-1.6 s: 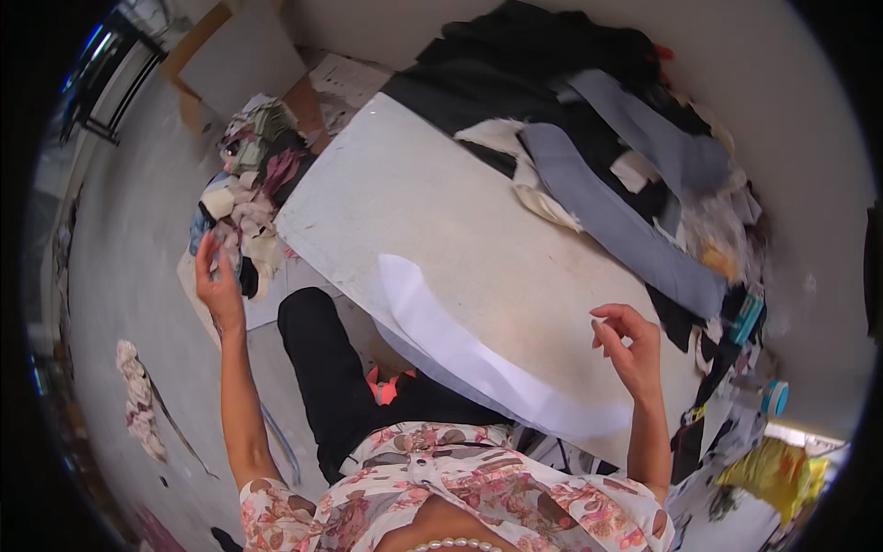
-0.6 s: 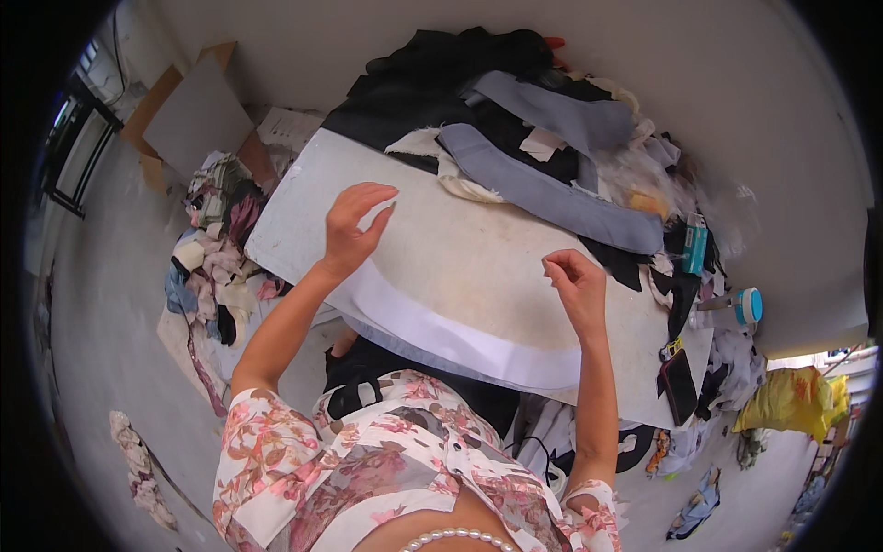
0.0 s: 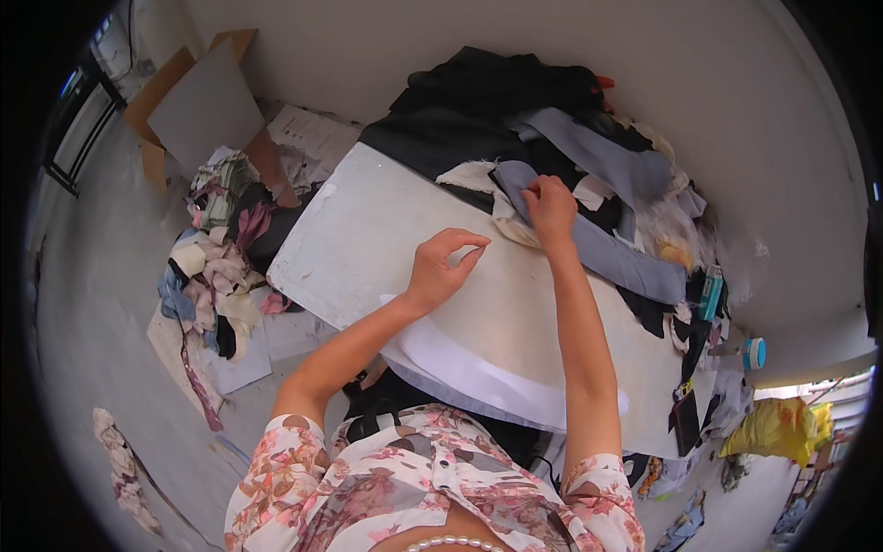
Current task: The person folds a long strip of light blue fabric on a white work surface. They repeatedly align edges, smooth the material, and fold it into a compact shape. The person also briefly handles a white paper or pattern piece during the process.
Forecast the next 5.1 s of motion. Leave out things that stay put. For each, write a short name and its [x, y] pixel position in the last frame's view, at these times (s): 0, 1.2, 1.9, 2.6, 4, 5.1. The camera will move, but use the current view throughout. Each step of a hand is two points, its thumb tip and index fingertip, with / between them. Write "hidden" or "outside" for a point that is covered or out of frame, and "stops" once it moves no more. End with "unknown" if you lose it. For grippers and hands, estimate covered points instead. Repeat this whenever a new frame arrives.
blue curved fabric strip: [596, 246] [541, 279] [529, 310] [523, 329] [528, 323] [528, 323]
sheer white interfacing strip: [483, 378] [483, 378] [483, 378] [483, 378] [471, 359] [509, 328]
left hand: [476, 252]/[483, 242] [461, 200]/[472, 206] [459, 307]/[480, 272] [440, 322]/[454, 292] [455, 338]/[474, 345] [444, 256]/[433, 259]
right hand: [528, 190]/[534, 188] [637, 335]/[646, 329] [616, 378]/[630, 355] [623, 377]/[631, 363] [478, 358]/[483, 347] [576, 371]/[584, 343]

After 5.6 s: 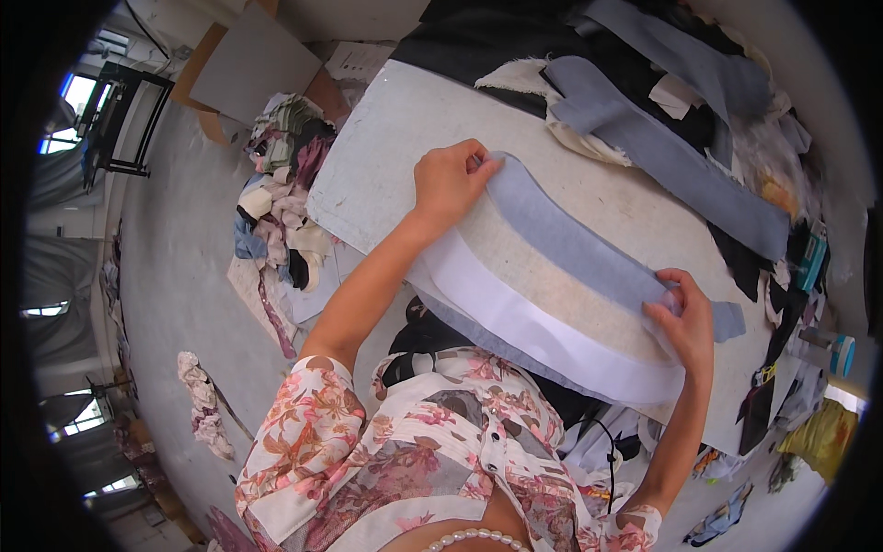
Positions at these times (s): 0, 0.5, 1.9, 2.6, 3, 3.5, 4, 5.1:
sheer white interfacing strip: [579, 254] [580, 254] [593, 255] [607, 261] [605, 259] [593, 240] [589, 240] [605, 254]
right hand: [651, 311]/[663, 280] [652, 306]/[662, 278] [656, 289]/[668, 263] [660, 288]/[675, 262] [671, 288]/[687, 265] [706, 312]/[719, 289] [719, 313]/[738, 290] [752, 312]/[748, 310]

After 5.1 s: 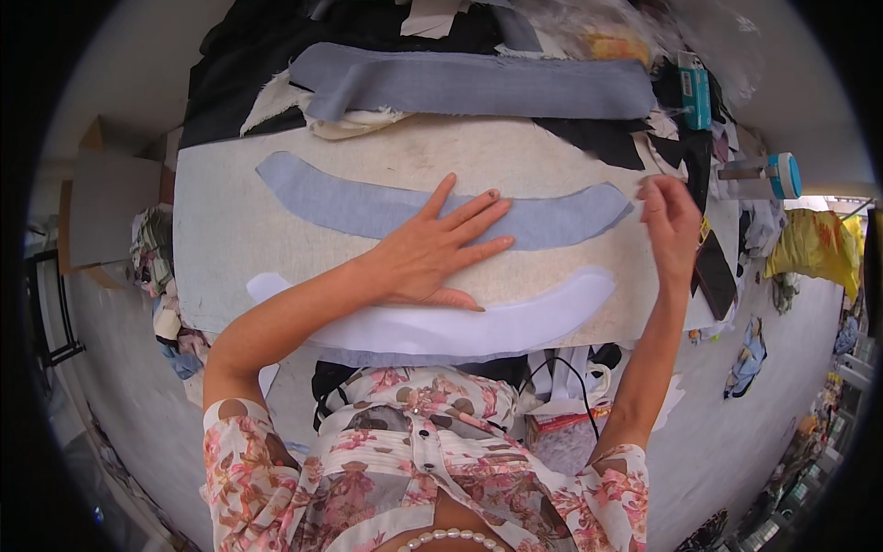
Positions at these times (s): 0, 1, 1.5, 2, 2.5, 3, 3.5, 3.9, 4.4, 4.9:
blue curved fabric strip: [477, 86] [454, 86] [465, 80] [528, 79] [420, 254] [410, 222] [412, 217] [414, 221] [421, 222] [425, 226]
left hand: [478, 318]/[507, 239] [366, 207]/[362, 193] [404, 101]/[436, 96] [408, 27]/[417, 30] [303, 211]/[308, 207] [282, 170]/[280, 175] [284, 168]/[274, 172] [322, 203]/[308, 156] [375, 268]/[363, 189] unknown
right hand: [641, 183]/[637, 181] [358, 72]/[379, 48] [393, 46]/[390, 45] [629, 126]/[632, 100] [539, 299]/[571, 282] [497, 266]/[528, 244] [491, 253]/[521, 229] [489, 248]/[511, 227] [501, 230]/[513, 215] [517, 226]/[524, 200]

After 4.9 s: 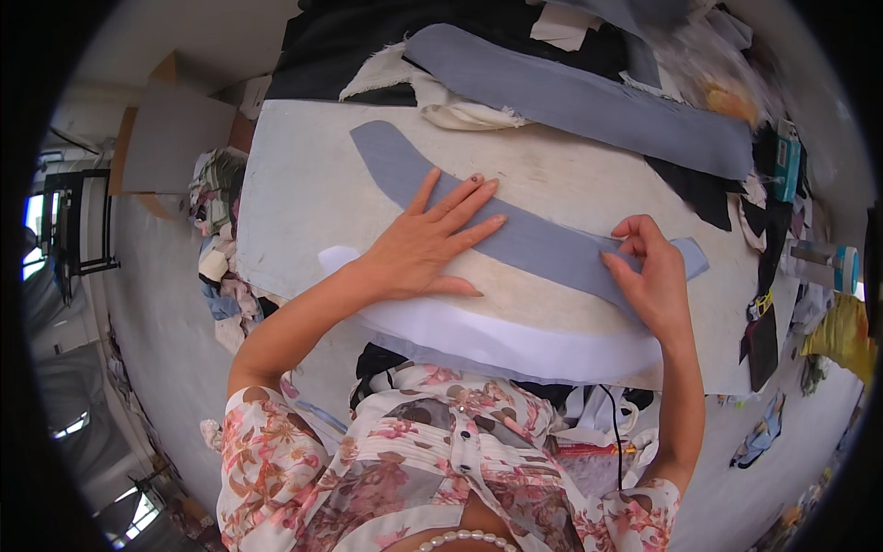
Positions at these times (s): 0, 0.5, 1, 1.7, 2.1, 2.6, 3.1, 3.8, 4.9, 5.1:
blue curved fabric strip: [516, 235] [507, 225] [500, 225] [521, 233] stops
sheer white interfacing strip: [483, 334] [483, 334] [483, 334] [483, 334] [483, 334] [483, 334] [483, 334] [448, 307] [534, 284] [611, 302]
right hand: [607, 259]/[620, 236] [612, 264]/[627, 239] [636, 262]/[652, 241] [681, 277]/[694, 250] [703, 260]/[720, 235] [729, 256]/[727, 251] [416, 328]/[421, 301] [416, 295]/[421, 291] [613, 347]/[610, 292] [698, 372]/[711, 330]

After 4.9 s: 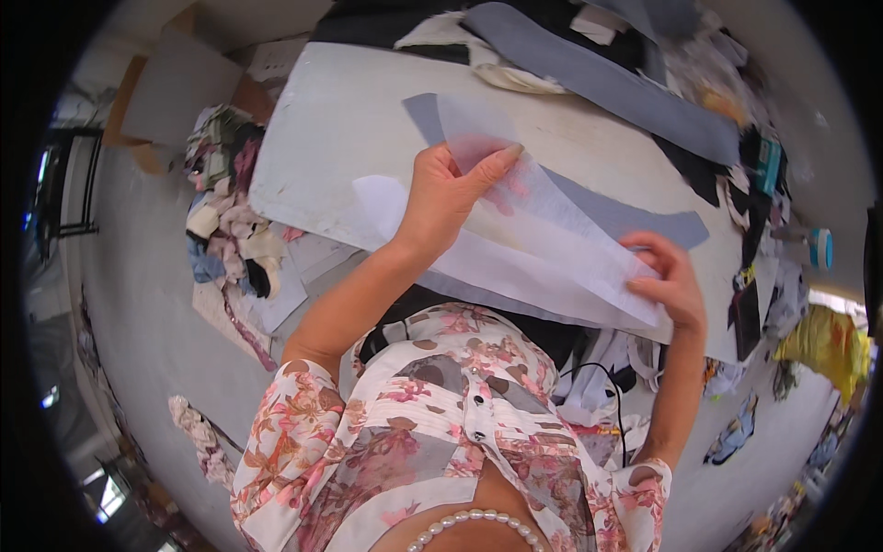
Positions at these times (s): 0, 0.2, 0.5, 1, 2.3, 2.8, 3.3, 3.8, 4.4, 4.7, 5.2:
sheer white interfacing strip: [555, 232] [620, 255] [550, 219] [525, 190] [537, 197] [542, 199] [565, 208] [575, 205] [532, 179] stops
left hand: [515, 158]/[520, 159] [547, 169]/[550, 172] [456, 140]/[455, 142] [417, 109]/[406, 113] [494, 208]/[509, 149] unknown
right hand: [628, 289]/[622, 241] [700, 317]/[707, 282] [641, 276]/[645, 247] [609, 233]/[613, 208] [602, 234]/[609, 203] [617, 231]/[626, 202] [623, 237]/[633, 207] [640, 236]/[650, 208] [674, 243]/[685, 221] [675, 241]/[692, 221] [686, 207]/[676, 225]

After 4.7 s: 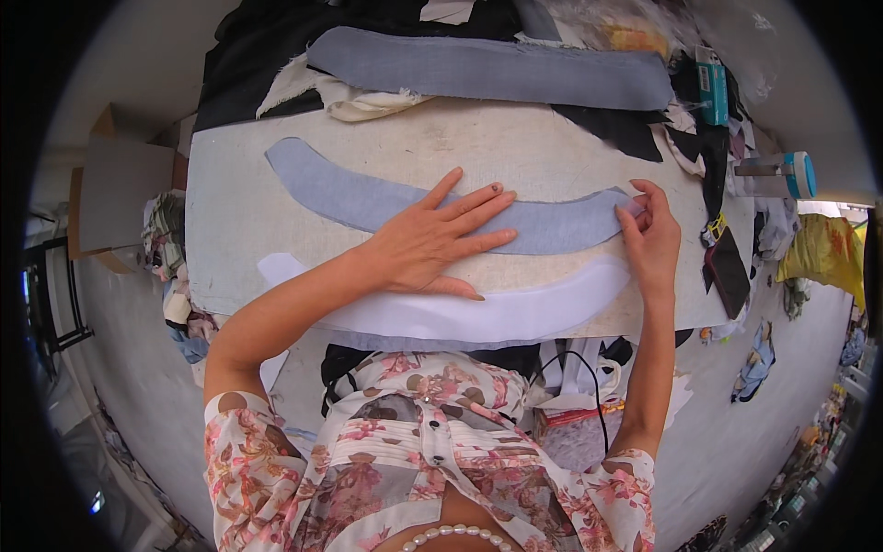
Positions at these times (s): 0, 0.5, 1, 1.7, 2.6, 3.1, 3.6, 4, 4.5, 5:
sheer white interfacing strip: [417, 207] [412, 209] [613, 210] stops
blue curved fabric strip: [497, 70] [497, 70] [497, 70] [527, 68] [501, 221] [447, 219] [445, 214] [452, 223] stops
right hand: [619, 213]/[634, 185] [621, 172]/[616, 195] [496, 80]/[501, 77] [374, 37]/[375, 31] [634, 280]/[654, 259] [523, 264]/[538, 240] [514, 249]/[529, 227] [512, 242]/[525, 219] [522, 233]/[530, 210] [518, 231]/[524, 201]

